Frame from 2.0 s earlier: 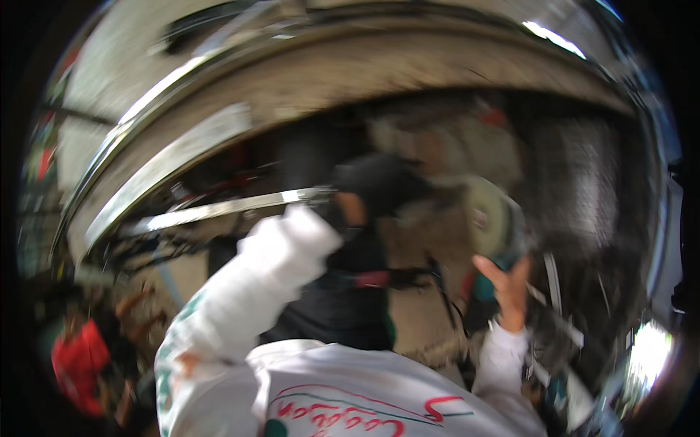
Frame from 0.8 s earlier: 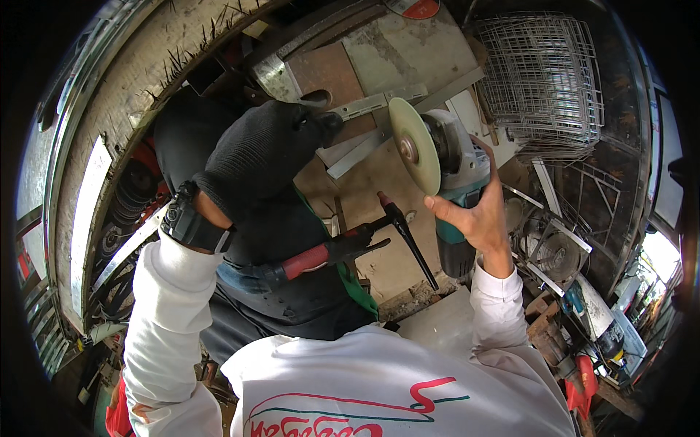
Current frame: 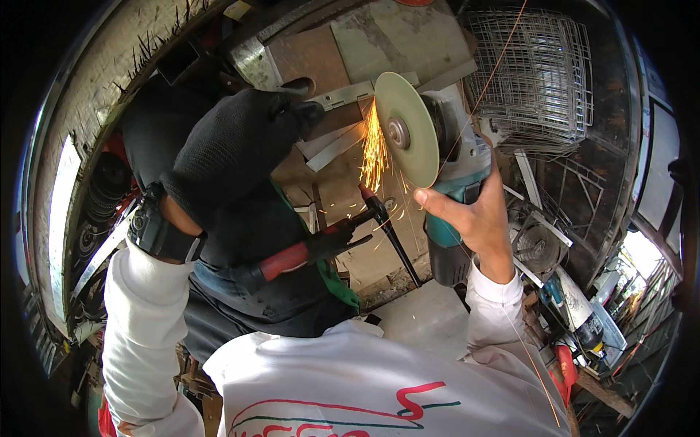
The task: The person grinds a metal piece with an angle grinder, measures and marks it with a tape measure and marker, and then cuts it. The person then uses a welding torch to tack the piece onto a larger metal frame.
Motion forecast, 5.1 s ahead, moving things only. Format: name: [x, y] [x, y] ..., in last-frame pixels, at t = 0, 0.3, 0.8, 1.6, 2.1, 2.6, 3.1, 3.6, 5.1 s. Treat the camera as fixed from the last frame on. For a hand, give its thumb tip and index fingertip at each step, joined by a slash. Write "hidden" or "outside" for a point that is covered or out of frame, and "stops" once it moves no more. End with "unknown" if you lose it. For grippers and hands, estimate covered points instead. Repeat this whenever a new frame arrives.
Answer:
teal angle grinder: [453, 177] [456, 165] [453, 178] [453, 176] [453, 174] [455, 160] [454, 166] [451, 171] [454, 156]
left hand: [301, 118]/[288, 119] [302, 117]/[298, 103] [306, 117]/[300, 114] [282, 129]/[301, 110] [289, 121]/[301, 110] [310, 113]/[305, 110] [309, 114]/[301, 114] [312, 109]/[295, 116] [304, 113]/[304, 107]
right hand: [420, 194]/[448, 131] [419, 186]/[450, 123] [419, 198]/[449, 138] [415, 194]/[445, 135] [416, 191]/[446, 134] [416, 178]/[442, 129] [414, 184]/[446, 129] [413, 185]/[443, 132] [416, 173]/[444, 118]

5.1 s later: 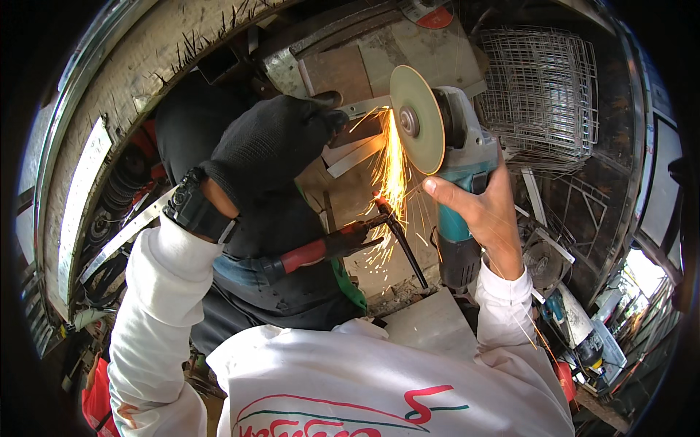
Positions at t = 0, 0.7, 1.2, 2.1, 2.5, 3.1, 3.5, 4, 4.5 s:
teal angle grinder: [462, 169] [453, 179] [446, 182] [445, 178] [480, 213] [498, 214] [498, 227] [494, 224] [503, 215]
long steel piano hinge strip: [354, 109] [346, 115] [341, 116] [350, 106] [286, 119] [84, 237] [170, 55] [135, 65] [88, 148]
left hand: [329, 123]/[328, 117] [326, 129]/[323, 122] [331, 126]/[325, 116] [336, 119]/[321, 124] [306, 134]/[298, 100] [175, 119]/[169, 88] [122, 93]/[126, 84] [125, 97]/[116, 74] [357, 80]/[374, 70]
right hand: [427, 184]/[454, 134] [425, 188]/[452, 137] [415, 191]/[448, 136] [422, 188]/[450, 138] [463, 211]/[487, 179] [490, 205]/[500, 192] [501, 210]/[516, 195] [485, 214]/[498, 200] [536, 217]/[505, 192]

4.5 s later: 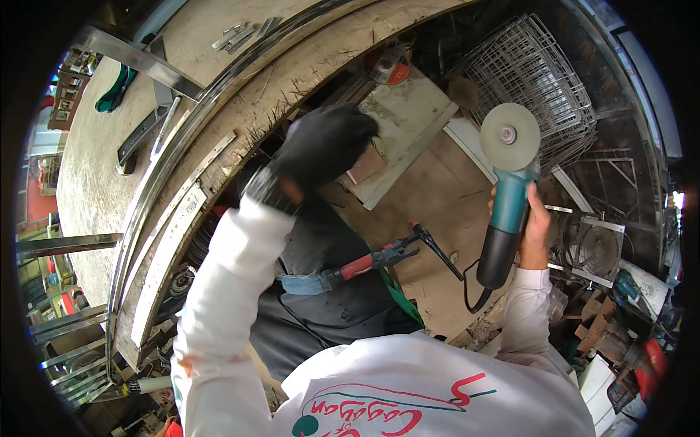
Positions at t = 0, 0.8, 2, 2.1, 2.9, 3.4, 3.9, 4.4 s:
teal angle grinder: [509, 197] [511, 186] [433, 91] [436, 92] [434, 86] [435, 92] [436, 88] [437, 84]
short steel hinge piece: hidden hidden [197, 207] [193, 204] [174, 223] [170, 227] [164, 242] [154, 269]
left hand: [356, 137]/[364, 128] [389, 124]/[392, 116] [201, 215]/[208, 208] [197, 217]/[205, 209] [174, 239]/[185, 228] [166, 242]/[172, 245] [167, 258]/[173, 251] [160, 286]/[160, 269]
right hand: [533, 184]/[504, 179] [522, 172]/[494, 164] [431, 79]/[425, 94] [435, 78]/[427, 92] [424, 71]/[426, 78] [423, 68]/[431, 76] [419, 91]/[443, 96] [416, 94]/[449, 100]

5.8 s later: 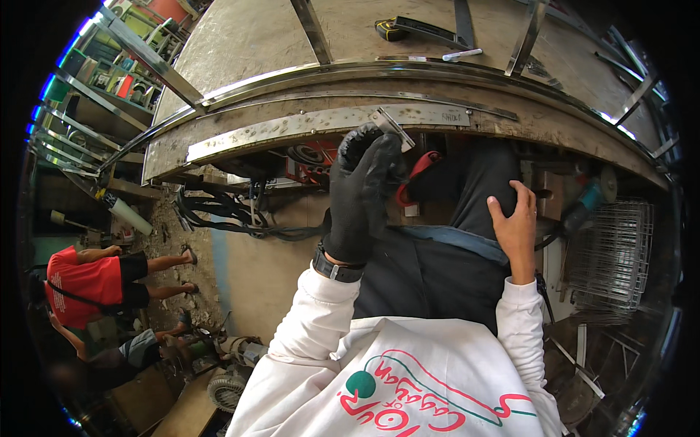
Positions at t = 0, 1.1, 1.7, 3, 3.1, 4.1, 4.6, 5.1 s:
short steel hinge piece: [393, 129] hidden [420, 119] [415, 119] [414, 120] [421, 119] stops
red and black TIG welding torch: [526, 270] [526, 270] [522, 271] [469, 162] [465, 163] [467, 158] [465, 158] [477, 159]
left hand: [382, 145]/[386, 134] [412, 125]/[412, 112] [415, 123]/[414, 112] [405, 126]/[405, 115] stops
right hand: [493, 199]/[513, 181] [525, 273]/[509, 292] [535, 261]/[521, 274] [488, 153]/[492, 142] [474, 159]/[477, 147] [472, 153]/[478, 140] [471, 152]/[476, 140] [483, 154]/[485, 146]

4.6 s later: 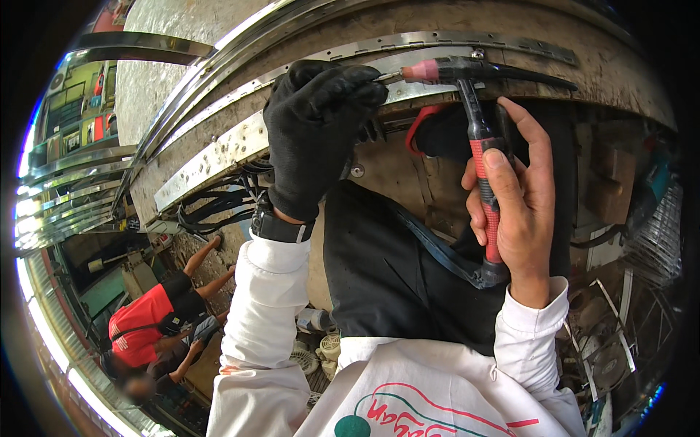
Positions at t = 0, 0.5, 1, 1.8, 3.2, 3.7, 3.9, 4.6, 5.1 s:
short steel hinge piece: [385, 79] [385, 80] [364, 92] [360, 76] [390, 81] [360, 72] [343, 93] [368, 155] [378, 184]
red and black TIG welding torch: [482, 145] [506, 145] [518, 146] [515, 147] [498, 149] [508, 145] [517, 145] [546, 148] [566, 241]
left hand: [372, 100]/[365, 76] [369, 98]/[365, 81] [347, 107]/[358, 88] [348, 95]/[356, 81] [375, 98]/[373, 79] [342, 95]/[331, 66] [332, 109]/[326, 83] [342, 103]/[356, 84] [379, 217]/[384, 192]
right hand: [492, 150]/[499, 105] [515, 152]/[518, 114] [525, 159]/[527, 121] [523, 157]/[525, 121] [510, 154]/[520, 107] [518, 156]/[528, 114] [529, 154]/[532, 116] [564, 155]/[537, 130] [586, 287]/[577, 270]

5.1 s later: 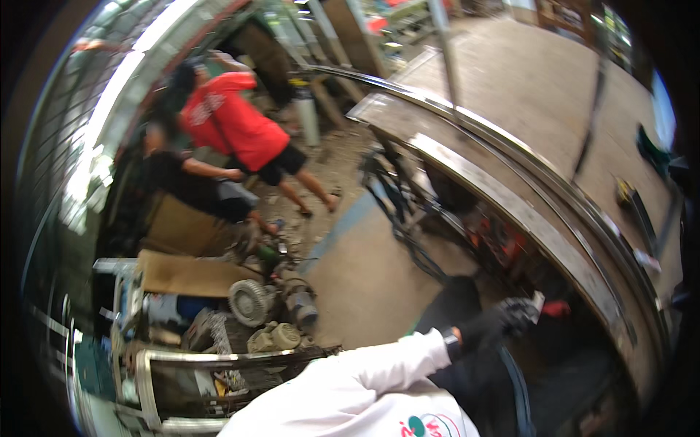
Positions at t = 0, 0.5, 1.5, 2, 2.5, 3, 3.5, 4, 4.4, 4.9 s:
short steel hinge piece: [536, 305] [506, 282] [502, 298] [507, 289] [499, 278] [523, 310] [524, 310] [521, 310] [513, 313] [508, 306]
red and black TIG welding torch: [572, 400] outside hidden hidden hidden hidden hidden hidden hidden hidden
thin metal hinge pin: hidden hidden hidden hidden [523, 332] [530, 354] [532, 349] [530, 345] [531, 343] [514, 343]
left hand: [522, 317]/[530, 311] [497, 285]/[504, 288] [493, 305]/[502, 302] [504, 297]/[513, 294] [486, 284]/[504, 288] [504, 312]/[525, 318] [507, 317]/[524, 322] [503, 320]/[520, 321] [505, 327]/[521, 325] [502, 321]/[511, 313]
right hand: outside [620, 386]/[619, 383] unknown

